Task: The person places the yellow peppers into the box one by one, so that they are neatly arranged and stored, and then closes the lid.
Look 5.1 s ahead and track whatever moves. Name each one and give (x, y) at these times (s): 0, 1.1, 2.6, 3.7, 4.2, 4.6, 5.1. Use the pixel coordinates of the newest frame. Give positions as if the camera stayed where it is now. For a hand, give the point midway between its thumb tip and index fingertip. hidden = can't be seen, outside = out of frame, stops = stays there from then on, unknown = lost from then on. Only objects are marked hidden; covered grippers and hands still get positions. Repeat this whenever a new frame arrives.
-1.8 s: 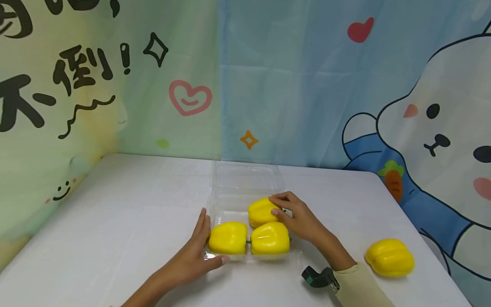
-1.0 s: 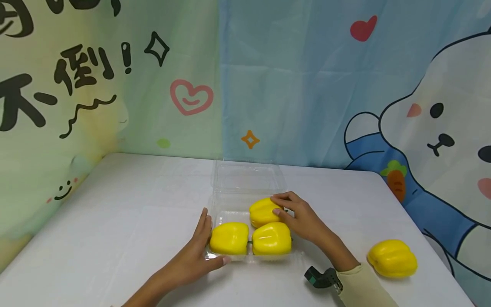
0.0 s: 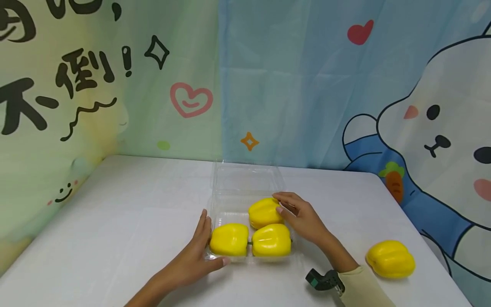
right hand: (280, 201) (301, 202) (331, 216) (380, 227) (387, 237) (384, 245) (382, 245)

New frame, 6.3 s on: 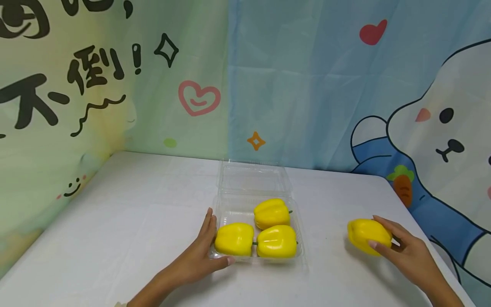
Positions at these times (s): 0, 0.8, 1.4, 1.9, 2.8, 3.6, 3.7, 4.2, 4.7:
yellow bell pepper: (370, 236) (350, 229) (334, 219) (315, 211) (293, 200) (264, 195) (261, 196) (248, 199) (241, 202)
right hand: (372, 225) (355, 217) (339, 210) (321, 201) (299, 191) (271, 187) (267, 187) (253, 190) (246, 193)

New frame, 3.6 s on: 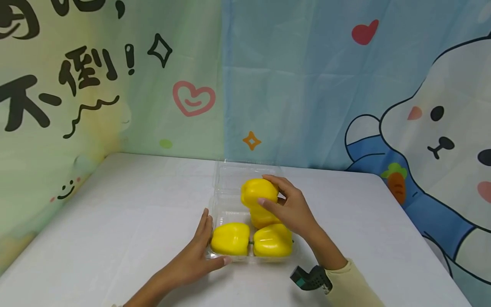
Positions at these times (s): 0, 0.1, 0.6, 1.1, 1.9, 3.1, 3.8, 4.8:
yellow bell pepper: (259, 194) (256, 195) (243, 199) (237, 202) (234, 209) stops
right hand: (266, 186) (262, 187) (249, 189) (241, 193) (238, 201) (242, 201) (243, 202) (252, 191)

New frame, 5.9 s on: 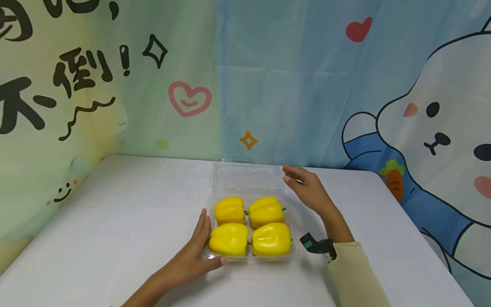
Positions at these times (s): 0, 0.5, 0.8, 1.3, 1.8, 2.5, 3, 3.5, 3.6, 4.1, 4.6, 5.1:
clear plastic hinged box lid: (248, 177) (248, 177) (248, 177) (248, 176) (248, 166) (249, 160) (250, 159) (250, 161) (250, 162) (250, 168) (251, 171) (252, 173)
right hand: (288, 171) (290, 176) (292, 180) (288, 185) (288, 182) (292, 174) (296, 169) (301, 159) (301, 159) (304, 157) stops

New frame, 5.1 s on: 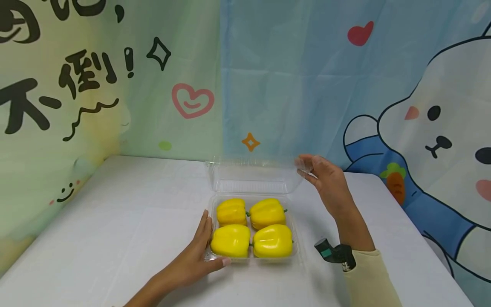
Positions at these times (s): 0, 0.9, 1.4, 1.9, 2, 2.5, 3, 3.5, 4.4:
clear plastic hinged box lid: (255, 174) (256, 182) (256, 191) (255, 202) (255, 205) (254, 214) (252, 221) stops
right hand: (309, 158) (306, 176) (303, 187) (301, 203) (301, 207) (299, 222) (297, 234) (296, 237) (301, 233)

